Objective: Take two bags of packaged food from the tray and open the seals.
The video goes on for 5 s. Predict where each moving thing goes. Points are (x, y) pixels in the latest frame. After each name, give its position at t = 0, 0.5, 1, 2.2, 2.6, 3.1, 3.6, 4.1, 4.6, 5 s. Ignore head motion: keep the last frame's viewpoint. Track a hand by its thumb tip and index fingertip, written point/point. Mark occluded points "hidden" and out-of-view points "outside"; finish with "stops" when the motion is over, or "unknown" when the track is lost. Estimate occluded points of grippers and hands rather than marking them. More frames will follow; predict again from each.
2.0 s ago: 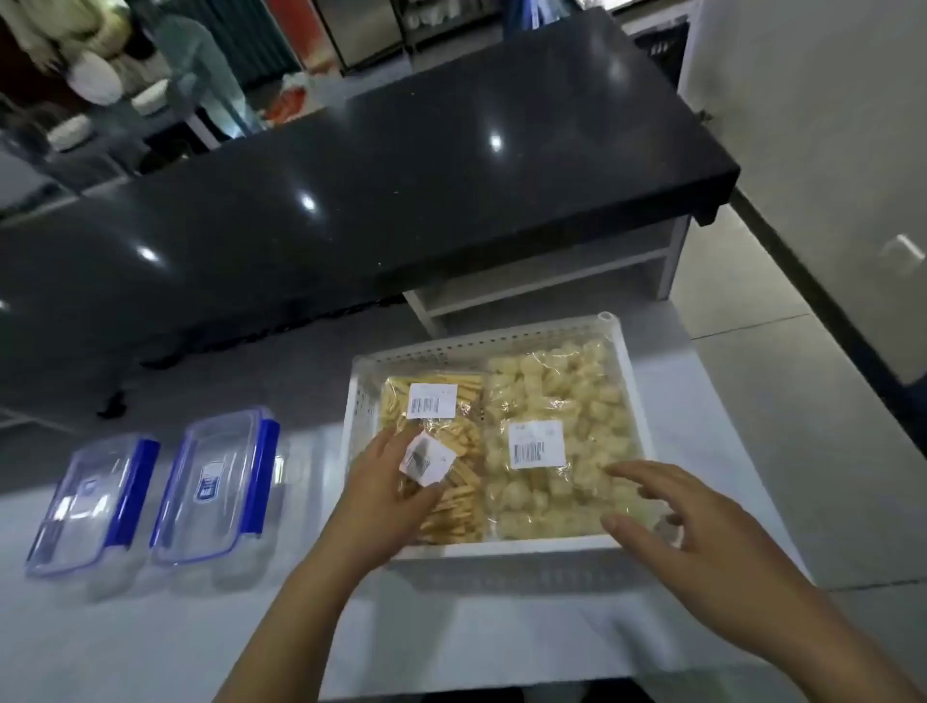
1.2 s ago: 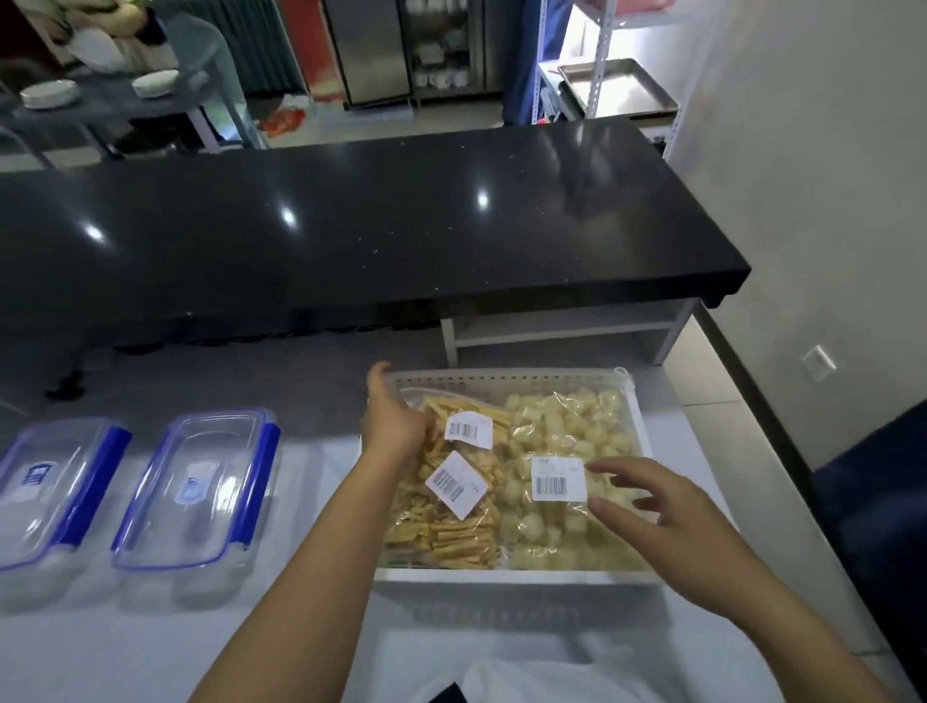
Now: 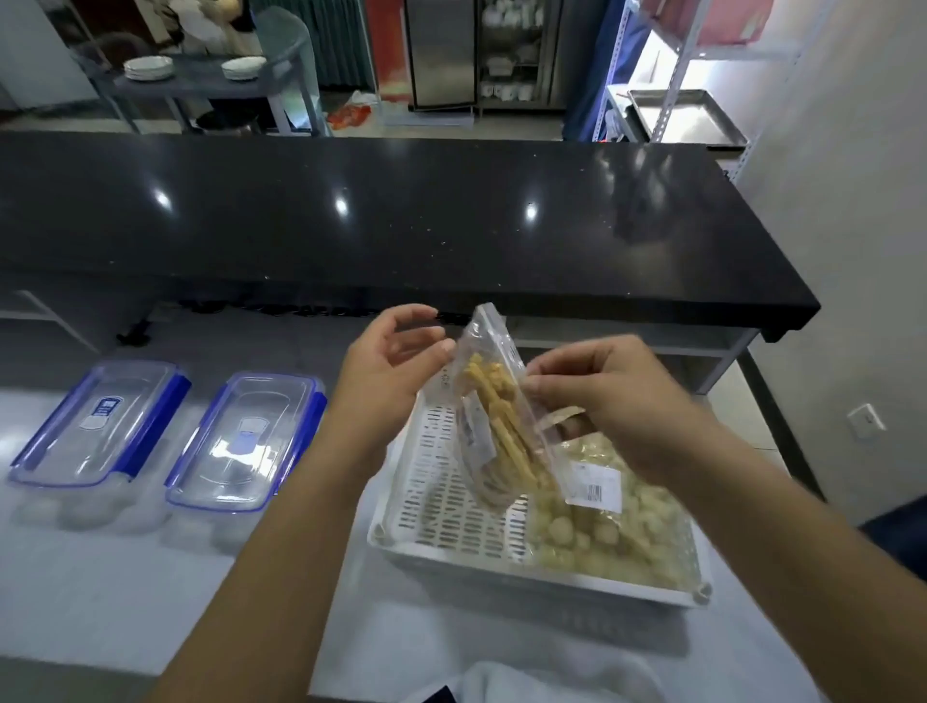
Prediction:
clear bag of yellow food strips: (500, 420) (497, 435) (479, 466) (493, 463) (493, 462) (495, 464) (494, 467) (495, 471) (491, 467) (493, 460)
left hand: (452, 345)/(442, 313) (519, 456)/(507, 431) (473, 450)/(472, 464) (494, 439)/(502, 444) (501, 455)/(502, 456) (504, 467)/(504, 466) (491, 444)/(497, 466) (507, 460)/(509, 473) (424, 417)/(428, 433) (491, 438)/(485, 375)
right hand: (524, 387)/(517, 392) (497, 421)/(490, 426) (479, 423)/(480, 430) (502, 435)/(501, 429) (492, 437)/(504, 444) (509, 450)/(517, 464) (518, 454)/(525, 468) (510, 452)/(513, 467) (564, 450)/(573, 472) (522, 440)/(527, 447)

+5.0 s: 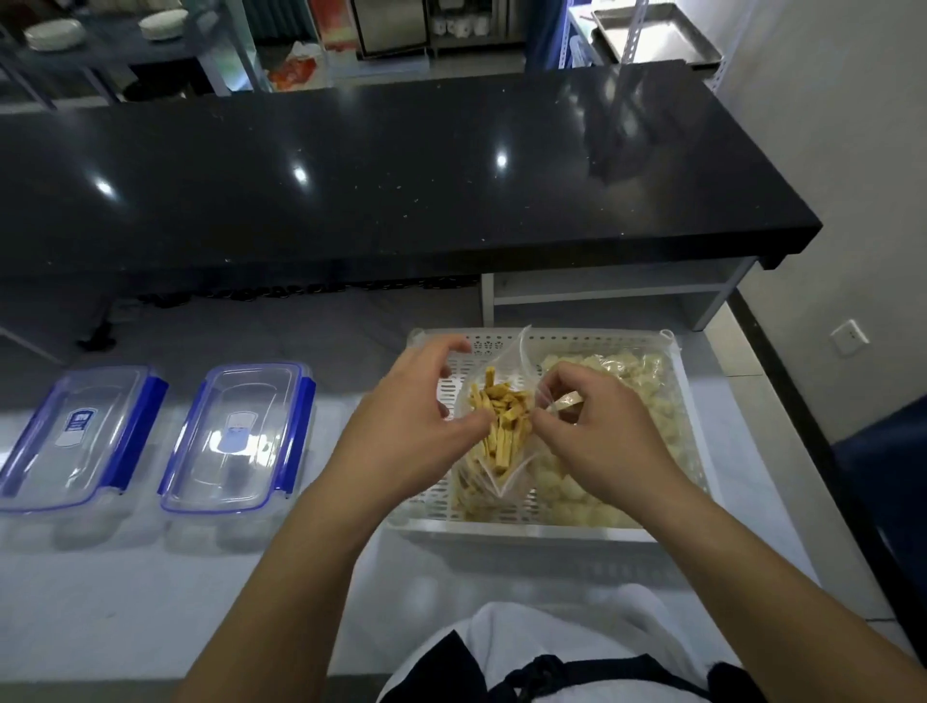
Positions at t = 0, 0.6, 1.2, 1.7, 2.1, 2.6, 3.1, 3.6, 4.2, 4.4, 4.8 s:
clear bag of yellow food strips: (500, 428) (480, 361) (453, 352) (420, 354) (431, 346) stops
clear bag of pale round food pieces: (608, 435) (608, 435) (608, 435) (608, 435) (608, 435) (616, 440) (638, 438) (632, 444) (643, 390) (603, 461) (578, 465)
left hand: (497, 407)/(482, 341) (392, 300)/(418, 294) (377, 305)/(392, 297) (349, 308)/(344, 286) (587, 419)/(582, 367) (603, 396)/(582, 400) (613, 415)/(602, 398) (612, 368)/(608, 347) (584, 282)/(583, 242) (614, 368)/(567, 320) (564, 447)/(505, 424)
right hand: (529, 405)/(535, 412) (554, 272)/(550, 275) (507, 279)/(499, 291) (500, 316)/(495, 314) (656, 483)/(670, 431) (678, 507)/(679, 464) (712, 385)/(739, 335) (685, 348)/(680, 337) (753, 364)/(747, 354) (650, 441)/(646, 438) (644, 463)/(646, 465)

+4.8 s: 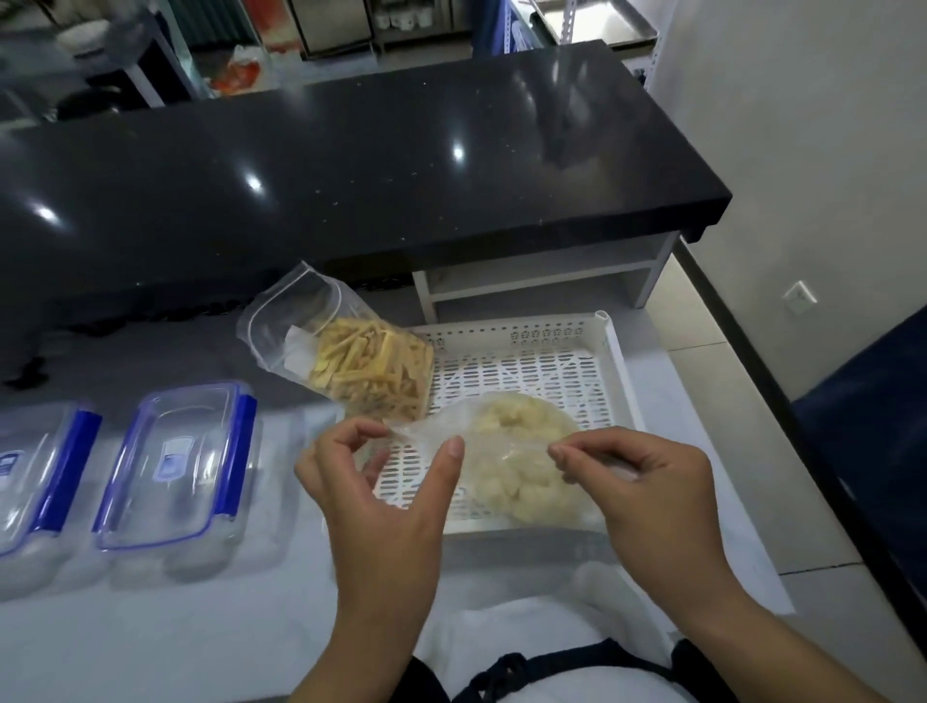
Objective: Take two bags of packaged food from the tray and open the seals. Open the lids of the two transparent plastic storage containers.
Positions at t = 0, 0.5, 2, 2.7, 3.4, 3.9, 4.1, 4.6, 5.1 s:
clear bag of pale round food pieces: (510, 457) (507, 455) (551, 414) (573, 328) (577, 370) (577, 370) (577, 370) hidden hidden
left hand: (465, 446)/(405, 428) (485, 485)/(494, 484) (465, 440)/(454, 465) (538, 230)/(539, 241) (542, 345)/(521, 302) (311, 675)/(255, 617) outside outside outside
right hand: (556, 451)/(554, 453) (496, 484)/(497, 480) (597, 329)/(587, 334) (737, 251)/(744, 268) (676, 312)/(679, 249) (374, 594)/(351, 531) (259, 639)/(241, 570) outside/(44, 650) outside

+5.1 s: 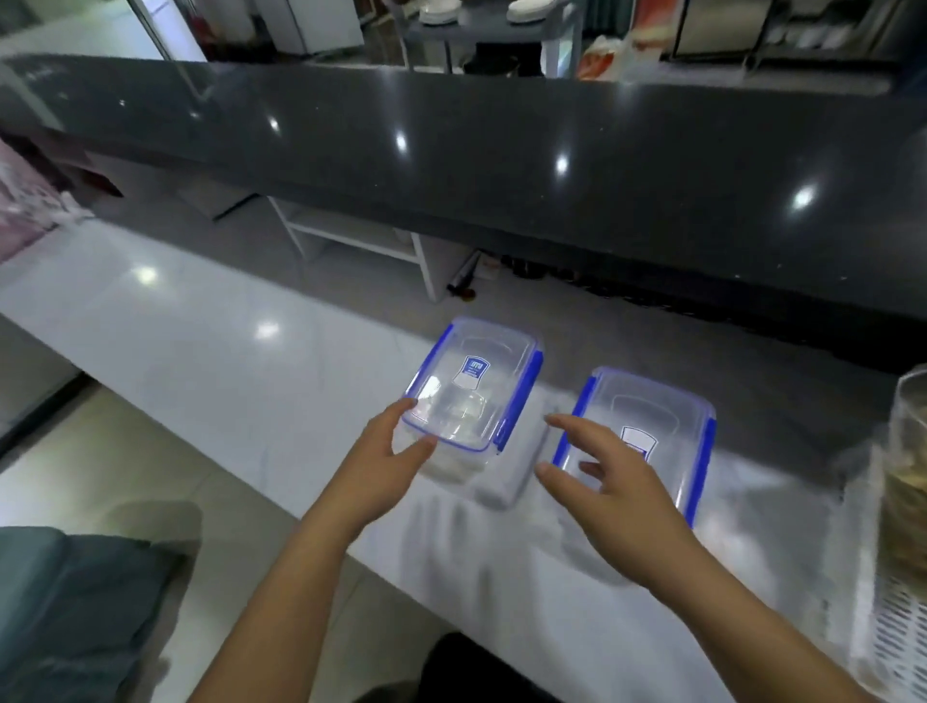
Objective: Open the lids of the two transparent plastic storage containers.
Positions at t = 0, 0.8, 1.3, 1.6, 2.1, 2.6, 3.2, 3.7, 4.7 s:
clear plastic container with blue latches: (472, 406) (369, 390) (362, 402) (363, 402) (350, 400) (347, 412) (339, 409) (356, 412) (396, 444)
clear container lid with blue rim: (474, 383) (389, 381) (383, 393) (385, 394) (371, 390) (368, 405) (358, 389) (462, 301) (489, 348)
left hand: (432, 435)/(421, 397) (336, 353)/(353, 336) (323, 371)/(348, 346) (323, 372)/(345, 362) (341, 380)/(341, 356) (329, 373)/(340, 343) (315, 359)/(326, 330) (320, 413)/(352, 368) (353, 421)/(376, 381)
right hand: (540, 463)/(543, 415) (408, 390)/(422, 374) (407, 399)/(419, 386) (414, 402)/(423, 389) (422, 401)/(435, 391) (395, 418)/(409, 409) (386, 405)/(394, 390) (461, 329)/(453, 309) (483, 374)/(472, 367)

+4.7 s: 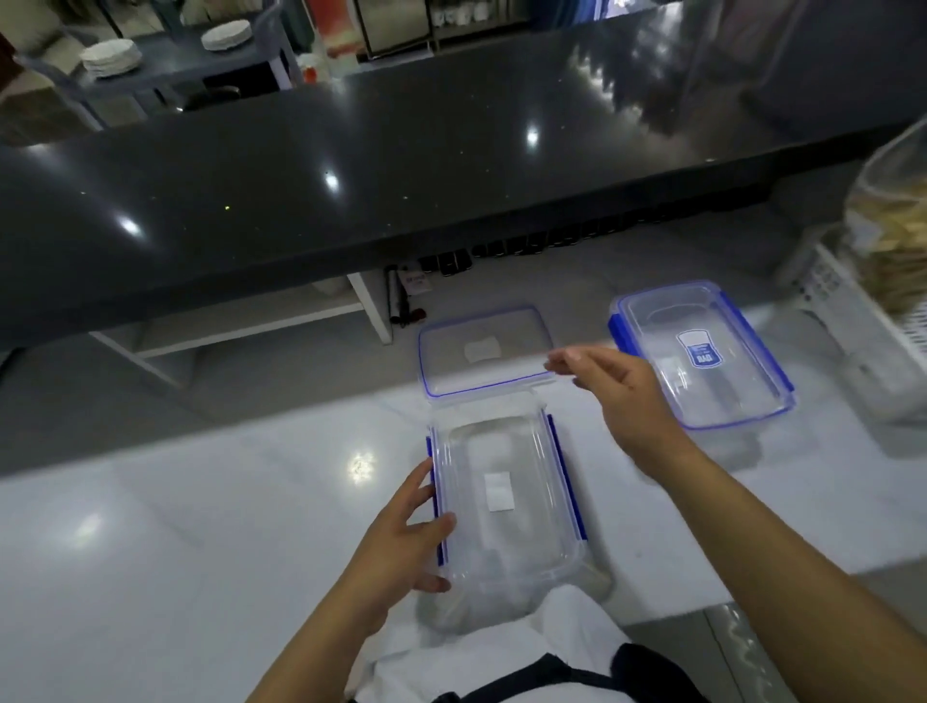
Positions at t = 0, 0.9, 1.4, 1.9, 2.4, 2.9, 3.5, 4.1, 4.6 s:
clear plastic container with blue latches: (698, 377) (698, 377) (704, 370) (717, 373) (712, 377) (700, 403) (692, 417) (738, 419) (758, 454)
clear container lid with blue rim: (702, 354) (702, 354) (698, 351) (710, 353) (708, 356) (698, 381) (690, 393) (723, 399) (749, 413)
left hand: (452, 507)/(432, 450) (653, 433)/(624, 375) (679, 387)/(649, 353) (690, 382)/(652, 350) (688, 385)/(645, 351) (645, 390)/(635, 374) (628, 400)/(613, 370) (727, 417)/(688, 387) (748, 435)/(723, 402)
right hand: (574, 358)/(554, 360) (824, 450)/(817, 427) (769, 365)/(750, 343) (782, 372)/(768, 348) (783, 381)/(778, 366) (778, 412)/(774, 420) (780, 445)/(765, 439) (807, 402)/(805, 392) (877, 415)/(863, 394)

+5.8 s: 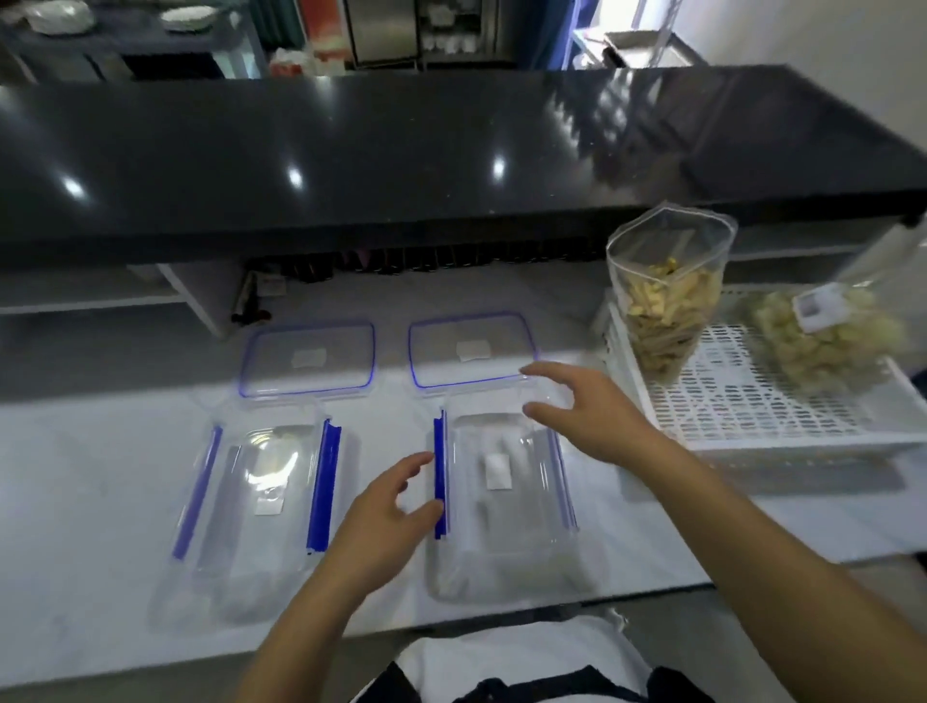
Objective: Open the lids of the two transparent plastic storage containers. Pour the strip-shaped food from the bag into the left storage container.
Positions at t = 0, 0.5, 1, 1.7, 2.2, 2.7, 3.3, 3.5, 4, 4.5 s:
clear bag of yellow food strips: (666, 297) (666, 297) (665, 298) (787, 181) (560, 339) (429, 416) (368, 464) (367, 463) (369, 446) (366, 437)
left hand: (442, 494)/(432, 445) (567, 371)/(565, 294) (713, 282)/(735, 206) (902, 32)/(884, 21) (624, 216)/(604, 200) (321, 334)/(330, 323) (245, 418)/(242, 413) (233, 414)/(231, 410) (240, 415)/(242, 408) (247, 395)/(243, 388)
right hand: (525, 404)/(519, 370) (679, 526)/(691, 484) (748, 513)/(759, 472) (865, 375)/(901, 294) (648, 394)/(629, 313) (480, 437)/(469, 371) (320, 493)/(394, 405) (343, 482)/(391, 401) (363, 456)/(393, 381) (331, 454)/(396, 374)

